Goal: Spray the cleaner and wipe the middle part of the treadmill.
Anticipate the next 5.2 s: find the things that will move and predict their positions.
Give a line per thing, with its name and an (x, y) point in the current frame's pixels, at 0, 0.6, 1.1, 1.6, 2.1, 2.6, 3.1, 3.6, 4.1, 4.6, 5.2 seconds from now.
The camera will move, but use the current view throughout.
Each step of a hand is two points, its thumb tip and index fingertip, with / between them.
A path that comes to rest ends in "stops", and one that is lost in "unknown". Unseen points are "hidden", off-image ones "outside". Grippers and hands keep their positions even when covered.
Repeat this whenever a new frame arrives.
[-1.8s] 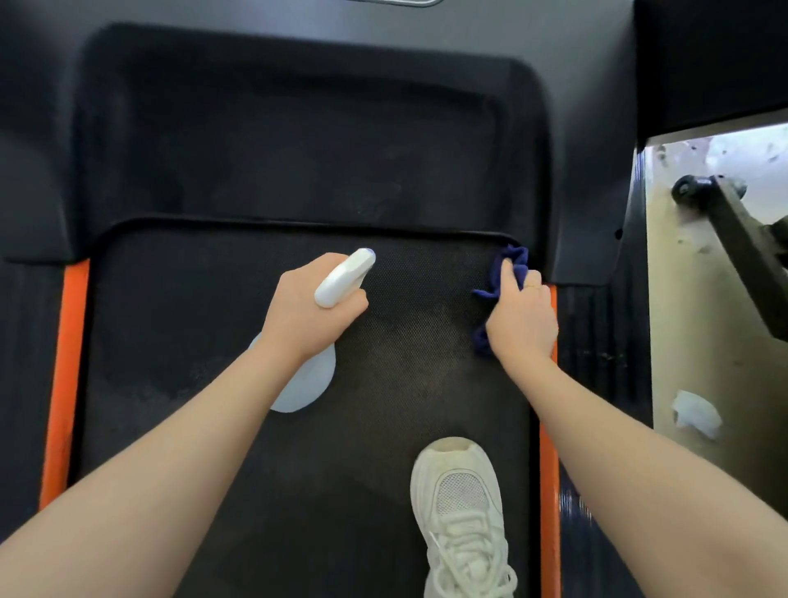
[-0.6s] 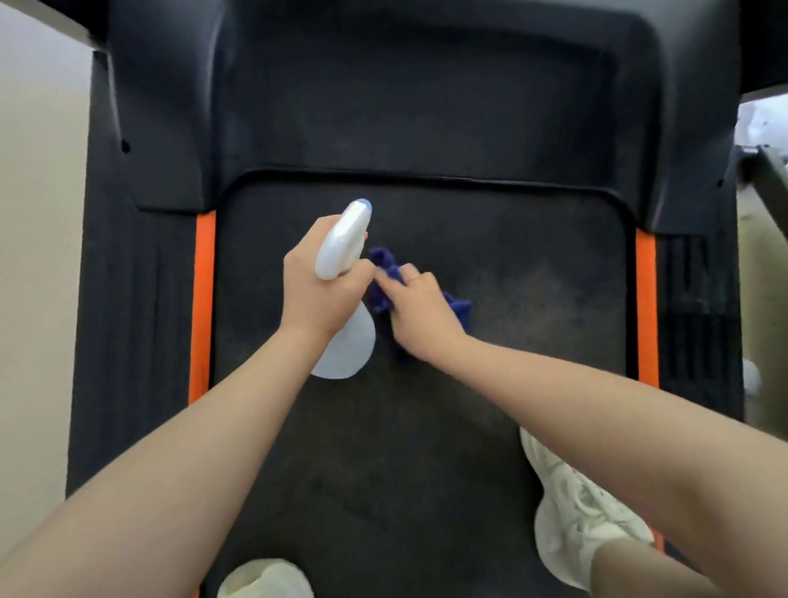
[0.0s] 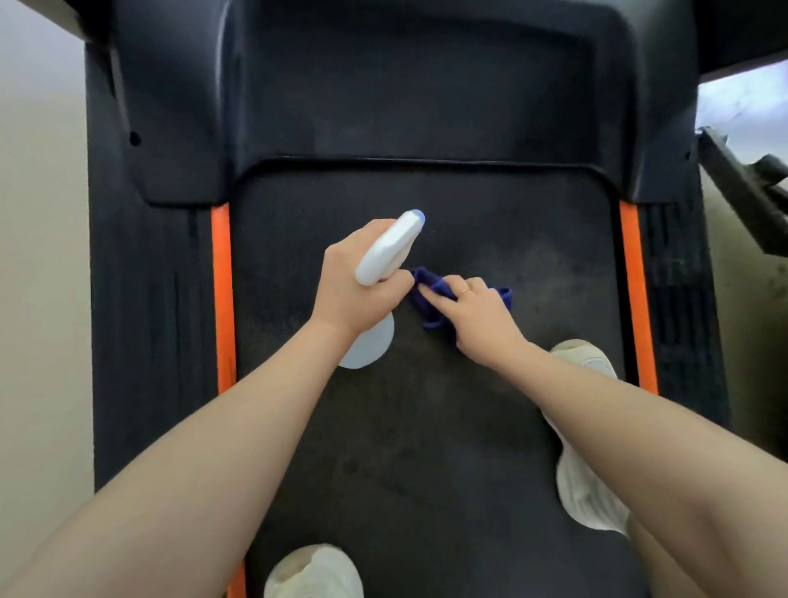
translucent white spray bottle: (373, 297) (378, 299) (398, 289) (483, 288) (500, 317) (497, 317) (484, 330) (464, 347) (424, 370) (485, 398) (469, 364)
dark blue cloth: (453, 298) (479, 268) (489, 298) (530, 281) (564, 247) (565, 312) (552, 309) (540, 271) (496, 272) (602, 275) (528, 314)
left hand: (399, 269)/(408, 238) (415, 269)/(420, 244) (443, 250)/(437, 230) (519, 252)/(511, 237) (535, 272)/(534, 249) (535, 269)/(528, 244) (515, 283)/(510, 266) (489, 296)/(486, 280) (433, 307)/(422, 307) (519, 344)/(504, 339) (493, 307)/(479, 296)
right hand: (456, 315)/(428, 271) (475, 290)/(460, 241) (503, 310)/(468, 287) (548, 296)/(523, 277) (571, 269)/(556, 235) (577, 325)/(560, 293) (554, 313)/(528, 299) (537, 281)/(512, 259) (498, 278)/(474, 255) (612, 281)/(592, 254) (532, 335)/(511, 302)

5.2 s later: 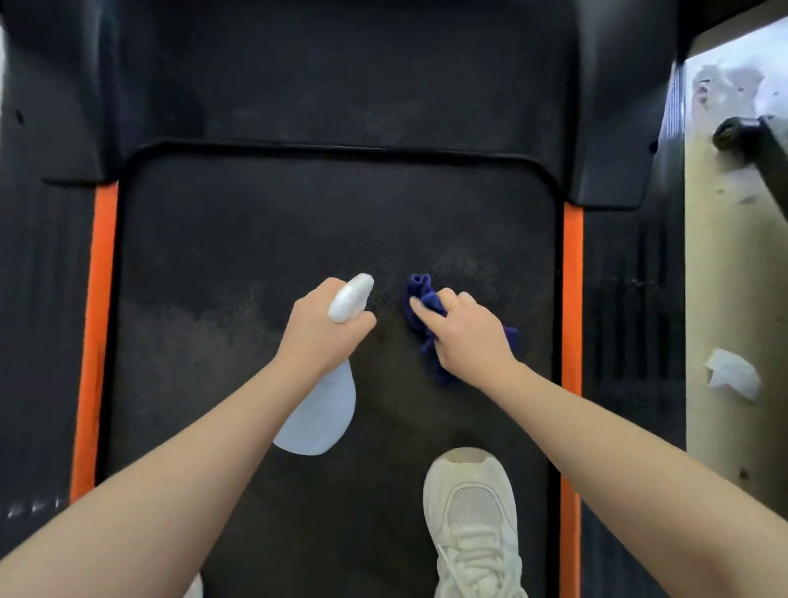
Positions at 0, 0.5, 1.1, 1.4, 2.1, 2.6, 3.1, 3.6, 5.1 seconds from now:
translucent white spray bottle: (324, 372) (303, 357) (287, 360) (274, 364) (189, 398) (206, 394) (218, 384) (209, 386) (154, 427)
dark blue cloth: (441, 325) (461, 254) (463, 288) (360, 299) (306, 300) (305, 277) (346, 254) (302, 282) (220, 288)
left hand: (365, 312)/(354, 298) (336, 292)/(325, 285) (307, 298)/(309, 287) (289, 308)/(296, 289) (187, 345)/(192, 318) (212, 332)/(223, 312) (230, 316)/(232, 299) (220, 324)/(225, 301) (117, 369)/(124, 370)
right hand: (443, 350)/(423, 310) (467, 268)/(458, 231) (476, 305)/(458, 270) (369, 316)/(340, 295) (313, 330)/(271, 321) (310, 288)/(279, 278) (340, 262)/(325, 247) (297, 303)/(272, 292) (220, 301)/(200, 287)

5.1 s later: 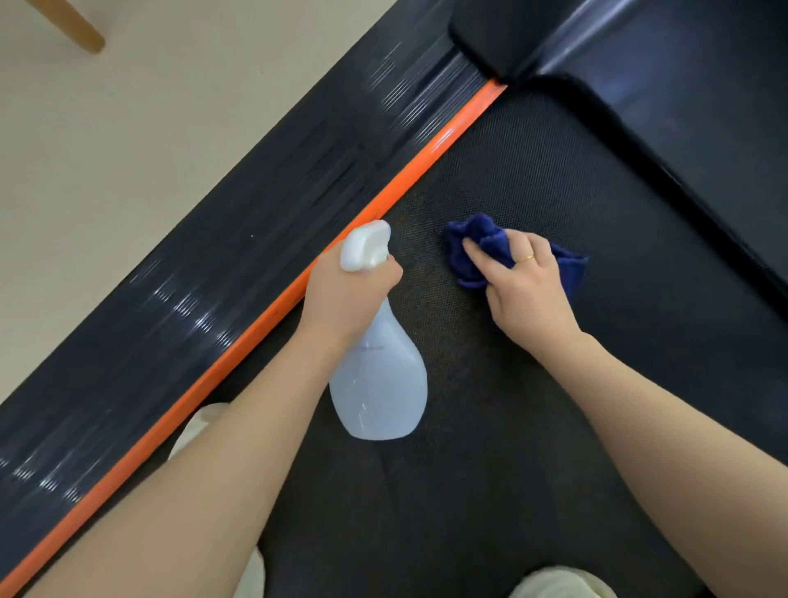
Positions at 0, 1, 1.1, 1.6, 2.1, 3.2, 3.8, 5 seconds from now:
translucent white spray bottle: (374, 340) (359, 368) (344, 349) (341, 328) (347, 326) (337, 329) (331, 328) (323, 389)
dark blue cloth: (501, 256) (507, 227) (498, 213) (442, 213) (430, 227) (432, 230) (450, 202) (518, 346)
left hand: (387, 262)/(386, 266) (384, 288)/(373, 279) (373, 269)/(361, 263) (383, 253)/(356, 232) (395, 259)/(362, 242) (387, 270)/(362, 232) (369, 274)/(343, 238) (378, 406)/(410, 375)
right hand: (495, 268)/(476, 236) (516, 225)/(509, 186) (492, 202)/(496, 168) (419, 214)/(419, 185) (408, 252)/(405, 244) (408, 257)/(408, 224) (438, 212)/(440, 189) (529, 378)/(509, 348)

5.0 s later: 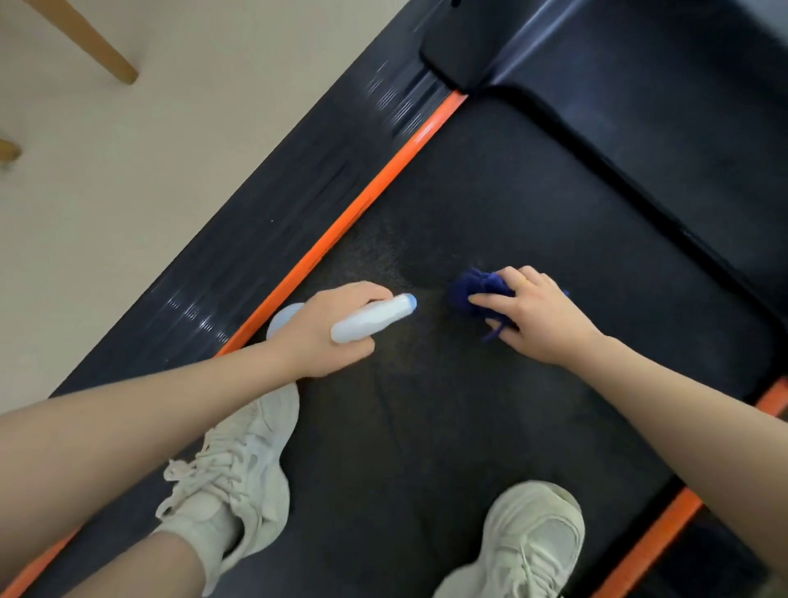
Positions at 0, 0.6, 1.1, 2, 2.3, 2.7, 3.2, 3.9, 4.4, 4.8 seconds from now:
translucent white spray bottle: (330, 323) (426, 404) (402, 379) (333, 303) (308, 300) (289, 307) (205, 307) (210, 311) (211, 313) (274, 330)
dark blue cloth: (485, 300) (621, 331) (540, 286) (433, 244) (411, 223) (397, 232) (311, 189) (276, 220) (302, 201) (416, 271)
left hand: (372, 336)/(394, 312) (479, 364)/(475, 351) (439, 344)/(441, 323) (360, 259)/(364, 242) (333, 257)/(335, 244) (321, 272)/(331, 259) (208, 263)/(204, 242) (214, 264)/(208, 245) (219, 265)/(211, 246) (313, 290)/(315, 273)
right hand: (495, 325)/(478, 301) (610, 342)/(606, 315) (540, 302)/(537, 276) (427, 265)/(423, 235) (397, 226)/(393, 208) (390, 253)/(382, 229) (295, 201)/(294, 175) (291, 247)/(274, 217) (317, 246)/(303, 219) (424, 286)/(417, 249)

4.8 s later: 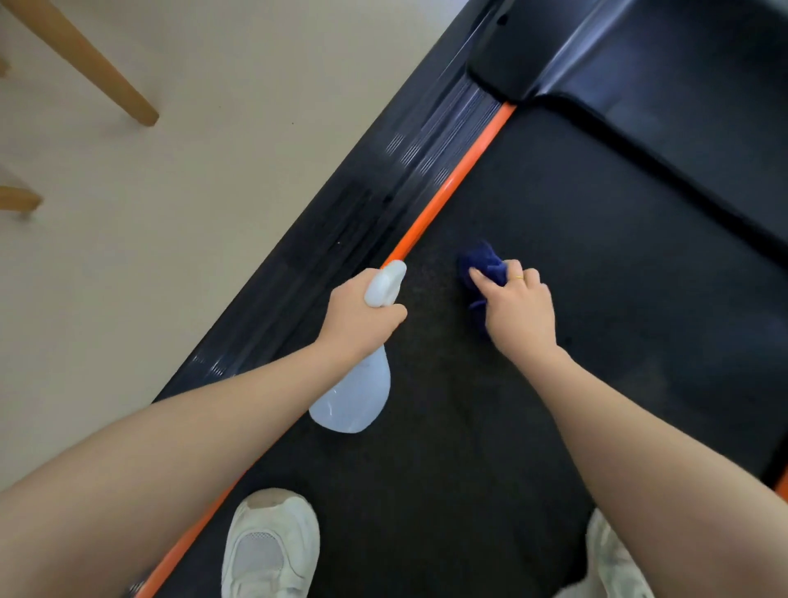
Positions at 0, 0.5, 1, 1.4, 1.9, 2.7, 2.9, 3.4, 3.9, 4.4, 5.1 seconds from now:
translucent white spray bottle: (359, 353) (368, 330) (384, 335) (392, 337) (385, 380) (390, 292) (389, 286) (389, 286) (387, 287) (409, 301) (476, 327)
dark blue cloth: (484, 280) (464, 250) (479, 313) (486, 333) (565, 337) (491, 253) (462, 251) (464, 248) (455, 264) (474, 315) (600, 278)
left hand: (397, 307)/(395, 290) (404, 285)/(401, 259) (434, 296)/(430, 268) (441, 298)/(439, 274) (435, 334)/(438, 319) (414, 252)/(421, 241) (411, 242)/(410, 232) (411, 242)/(410, 232) (409, 243)/(407, 233) (439, 261)/(441, 242) (523, 302)/(521, 281)
right hand: (495, 294)/(482, 259) (454, 249)/(449, 216) (467, 332)/(457, 291) (478, 351)/(472, 308) (559, 335)/(546, 306) (470, 253)/(485, 212) (453, 254)/(440, 217) (449, 266)/(446, 244) (438, 266)/(433, 241) (458, 325)/(440, 298) (586, 289)/(575, 248)

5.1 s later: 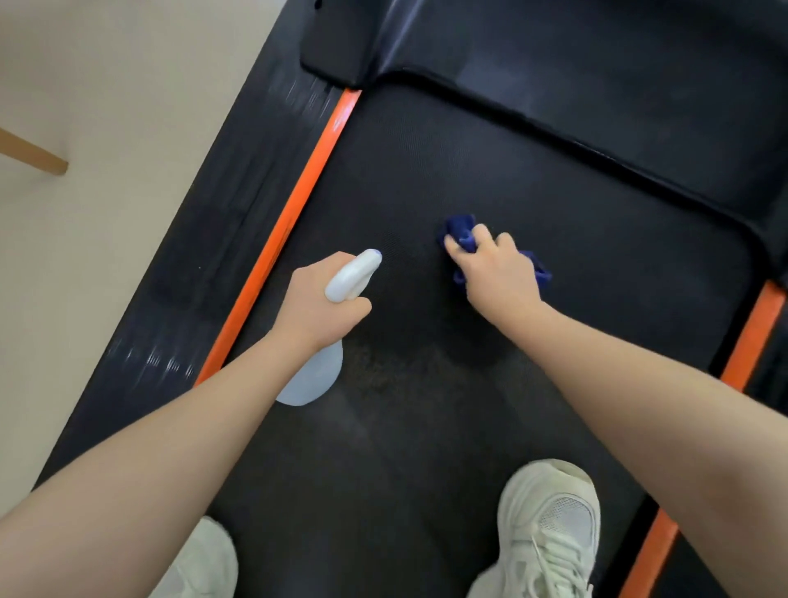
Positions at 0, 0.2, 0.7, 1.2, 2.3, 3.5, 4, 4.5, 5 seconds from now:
translucent white spray bottle: (320, 334) (344, 336) (356, 343) (388, 358) (467, 386) (448, 340) (448, 341) (428, 346) (488, 336)
dark blue cloth: (478, 254) (447, 308) (471, 274) (550, 311) (618, 379) (520, 358) (508, 381) (602, 335) (664, 302)
left hand: (362, 301)/(369, 277) (386, 303)/(388, 279) (403, 312)/(403, 286) (440, 339)/(455, 322) (526, 372)/(527, 369) (498, 312)/(513, 293) (506, 315)/(513, 286) (475, 312)/(483, 261) (540, 301)/(551, 257)
right hand: (465, 268)/(448, 228) (433, 330)/(400, 302) (467, 294)/(453, 253) (540, 335)/(530, 293) (611, 376)/(620, 341) (500, 384)/(493, 334) (482, 393)/(482, 339) (591, 357)/(588, 305) (654, 316)/(660, 271)

